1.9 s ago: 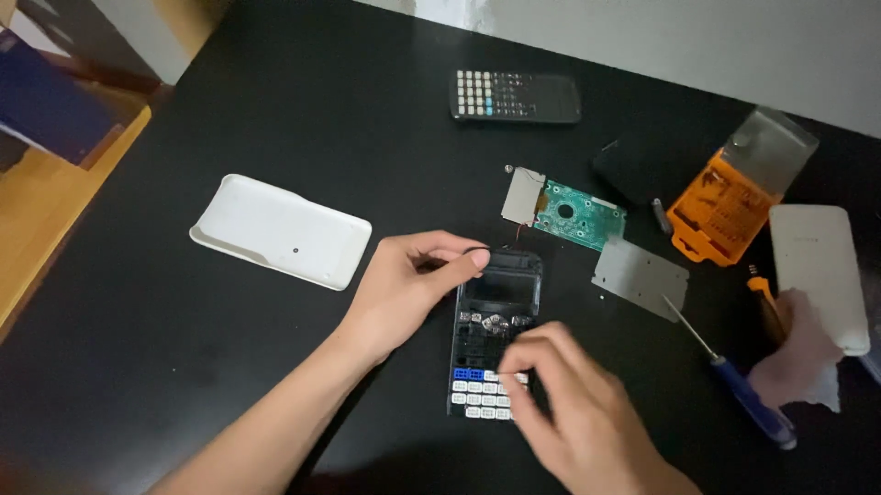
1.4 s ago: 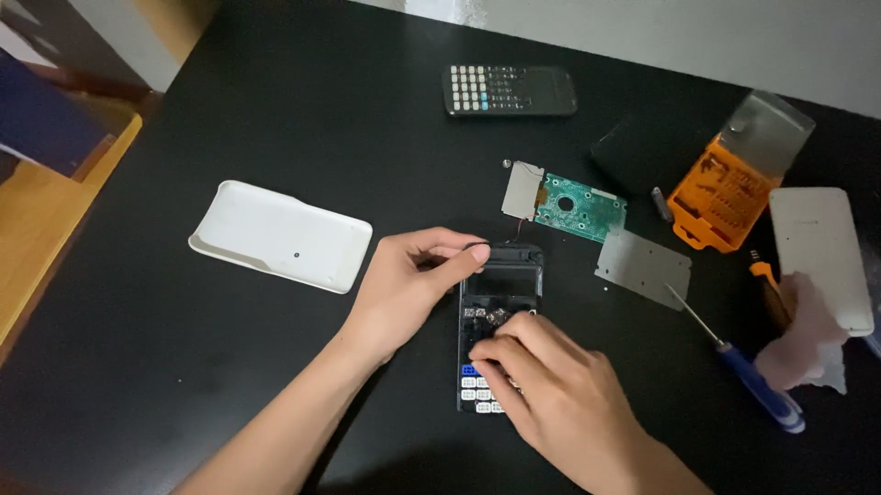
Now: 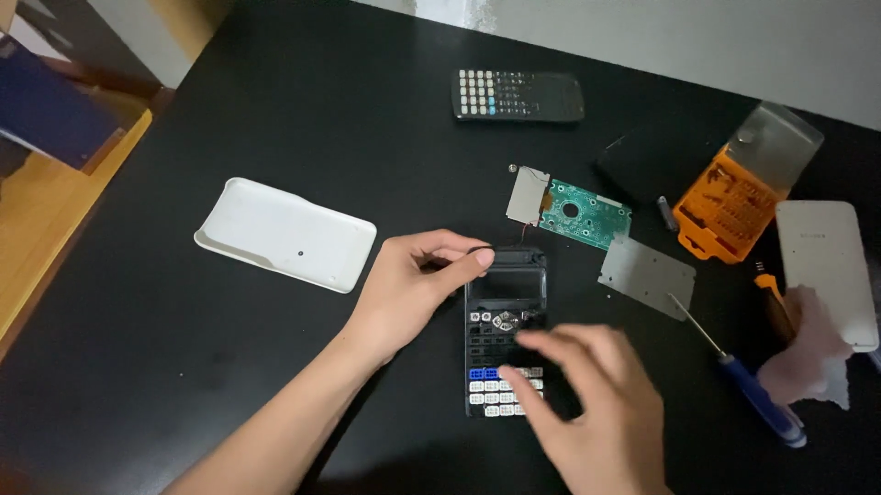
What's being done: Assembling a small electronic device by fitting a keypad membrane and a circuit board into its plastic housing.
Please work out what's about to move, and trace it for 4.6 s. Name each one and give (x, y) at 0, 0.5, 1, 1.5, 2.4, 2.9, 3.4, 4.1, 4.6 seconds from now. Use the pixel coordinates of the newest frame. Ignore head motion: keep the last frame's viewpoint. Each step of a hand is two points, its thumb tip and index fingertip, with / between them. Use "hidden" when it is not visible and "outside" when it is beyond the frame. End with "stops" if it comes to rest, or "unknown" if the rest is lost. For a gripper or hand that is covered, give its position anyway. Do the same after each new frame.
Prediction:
black calculator front housing with keys: (505, 333) (516, 331) (521, 332) (524, 333) (520, 333) (523, 337) (523, 337) (521, 333) (514, 327)
right hand: (502, 375)/(518, 334) (495, 368)/(551, 277) (485, 372)/(524, 282) (489, 370)/(519, 284) (485, 376)/(509, 291) (490, 381)/(507, 295) (490, 379)/(507, 312) (510, 393)/(548, 282) (490, 374)/(500, 361)

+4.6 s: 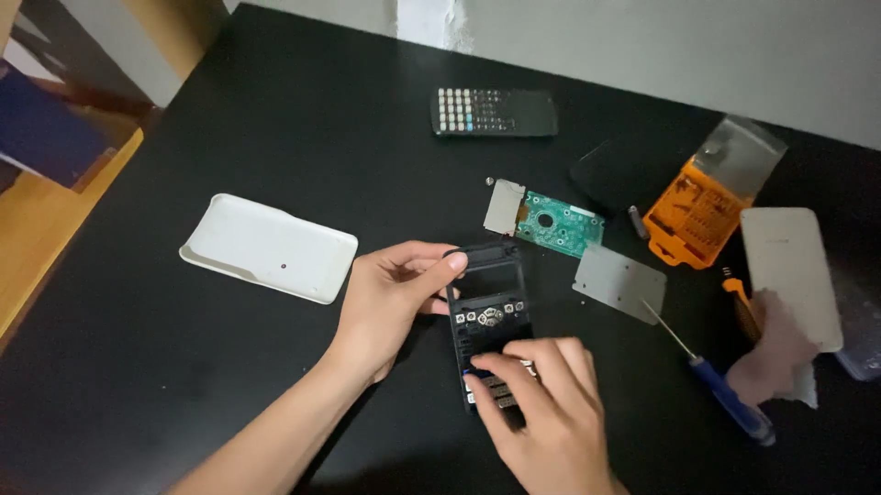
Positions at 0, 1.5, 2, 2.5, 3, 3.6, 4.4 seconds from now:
black calculator front housing with keys: (491, 327) (498, 348) (415, 298) (354, 284) (322, 274) (367, 291) (557, 370)
left hand: (461, 257)/(463, 257) (475, 267)/(482, 268) (394, 218)/(402, 223) (329, 194)/(336, 206) (296, 176)/(298, 202) (344, 198)/(352, 205) (549, 293)/(552, 287)
right hand: (469, 373)/(478, 360) (598, 342)/(590, 346) (551, 405)/(556, 341) (429, 343)/(448, 320) (395, 234)/(414, 245) (558, 151)/(530, 160) (630, 303)/(634, 290)

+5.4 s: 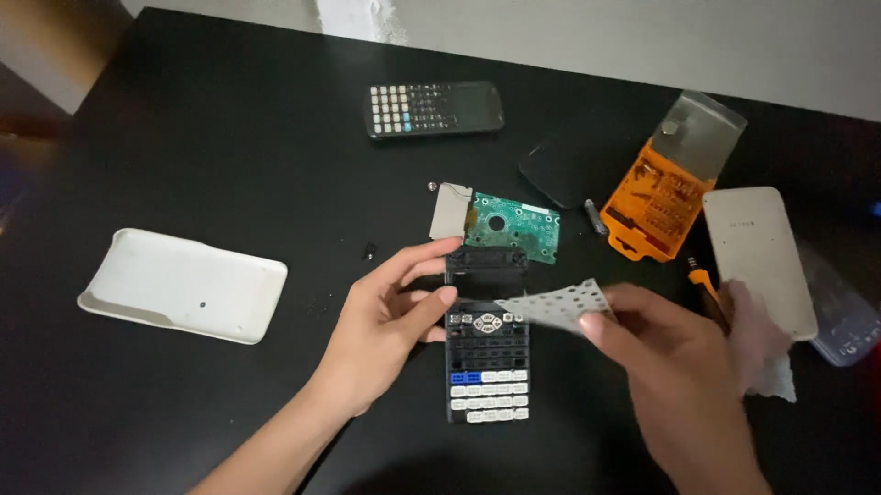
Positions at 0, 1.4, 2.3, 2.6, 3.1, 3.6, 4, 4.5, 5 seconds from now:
black calculator front housing with keys: (487, 337) (487, 334) (493, 324) stops
gray dotted keypad membrane: (557, 307) (555, 344) (509, 367) (507, 366) (500, 365) (499, 363) (500, 360) stops
left hand: (452, 293)/(459, 243) (450, 297)/(458, 243) (442, 310)/(460, 241) (457, 315)/(467, 243) (459, 326)/(466, 241) (462, 325)/(468, 239) (462, 323)/(466, 240) (476, 358)/(481, 243) (473, 363)/(483, 248)
right hand: (584, 316)/(589, 297) (546, 335)/(532, 326) (527, 339)/(518, 337) (526, 334)/(534, 336) (520, 334)/(529, 333) (544, 324)/(536, 321) (545, 328)/(542, 320) (536, 356)/(537, 346) (538, 366)/(535, 331)

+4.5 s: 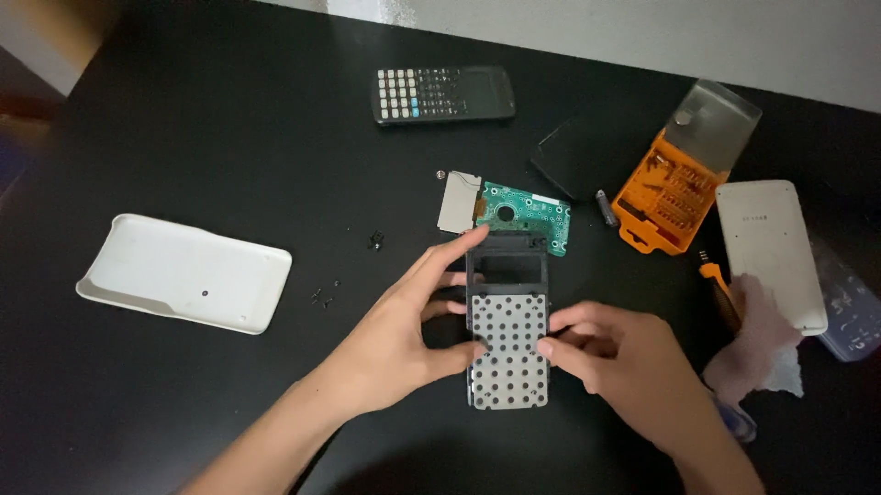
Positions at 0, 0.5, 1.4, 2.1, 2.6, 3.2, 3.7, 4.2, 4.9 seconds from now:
black calculator front housing with keys: (507, 318) (505, 317) (505, 314) (500, 323) (512, 380) (517, 373) (517, 356) (501, 363) (477, 361)
gray dotted keypad membrane: (508, 351) (507, 349) (507, 344) (502, 354) (516, 414) (521, 400) (522, 386) (505, 393) (494, 397)
green circuit board with display: (505, 213) (505, 213) (505, 213) (505, 213) (505, 213) (506, 208) (517, 216) (584, 214) (523, 336)
left hand: (483, 352)/(490, 235) (480, 357)/(492, 240) (484, 387)/(505, 252) (474, 312)/(469, 222) (475, 316)/(493, 284) (490, 319)/(502, 299) (486, 308)/(500, 282) (460, 306)/(479, 262) (445, 272)/(471, 251)
right hand: (543, 350)/(543, 339) (544, 360)/(541, 324) (542, 391)/(542, 318) (537, 347)/(538, 331) (561, 286)/(574, 252) (507, 239)/(516, 174) (507, 254)/(533, 188) (616, 202)/(608, 187) (546, 323)/(548, 305)

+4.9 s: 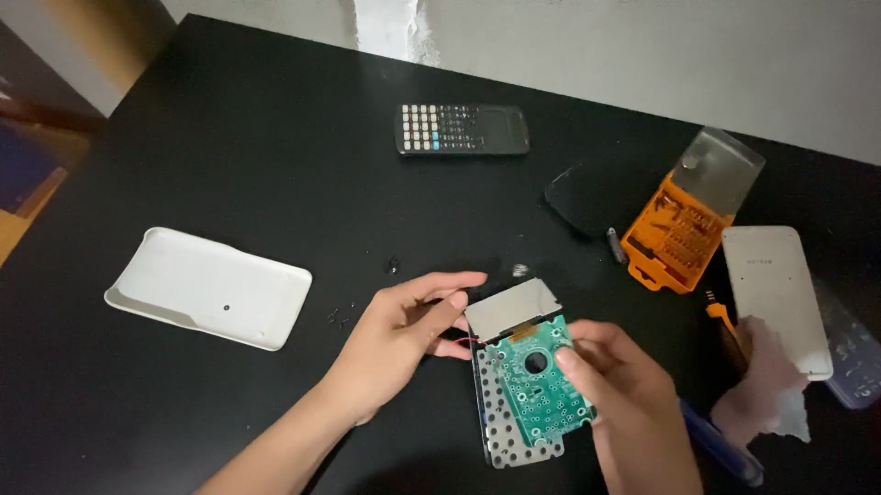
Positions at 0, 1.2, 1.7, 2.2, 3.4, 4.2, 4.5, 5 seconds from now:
black calculator front housing with keys: (489, 385) (496, 368) (496, 365) (495, 363) (512, 367) (515, 369) stops
green circuit board with display: (534, 363) (529, 375) (534, 370) (533, 371) (525, 389) stops
left hand: (462, 297)/(486, 278) (469, 320)/(480, 271) (471, 322)/(479, 273) (470, 321)/(481, 273) (473, 326)/(488, 284) (473, 325)/(492, 288) (479, 337)/(498, 286) (476, 332)/(497, 289)
right hand: (557, 351)/(559, 334) (552, 367)/(548, 356) (553, 362)/(554, 352) (548, 359)/(556, 348) (565, 348)/(550, 336) (559, 349)/(548, 341) (564, 344)/(553, 341) (560, 345)/(553, 330)

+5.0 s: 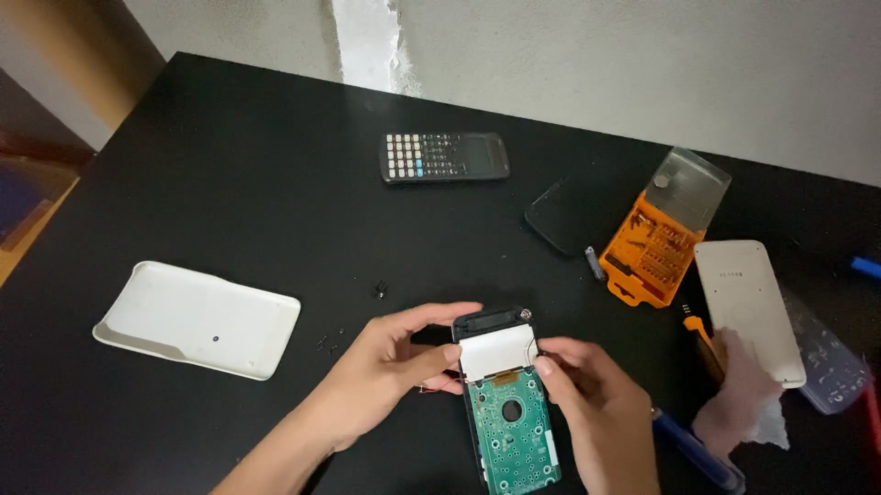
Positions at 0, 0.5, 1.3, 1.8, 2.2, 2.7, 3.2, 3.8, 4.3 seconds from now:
black calculator front housing with keys: (502, 392) (504, 395) (503, 400) (499, 404) (502, 403) (497, 402) (483, 387) stops
green circuit board with display: (511, 410) (511, 414) (510, 420) (503, 423) (506, 423) (501, 423) (490, 399) (486, 399) (481, 396)
left hand: (459, 353)/(479, 310) (461, 353)/(483, 311) (460, 366)/(482, 318) (467, 367)/(479, 319) (470, 367)/(482, 319) (471, 367)/(478, 319) (455, 342)/(462, 304) (459, 351)/(457, 305) (460, 351)/(466, 301)
right hand: (541, 363)/(535, 347) (541, 365)/(529, 363) (539, 370)/(524, 369) (532, 375)/(521, 369) (534, 375)/(526, 372) (532, 376)/(523, 373) (522, 412)/(520, 386) (515, 408)/(517, 381) (507, 403)/(513, 376)

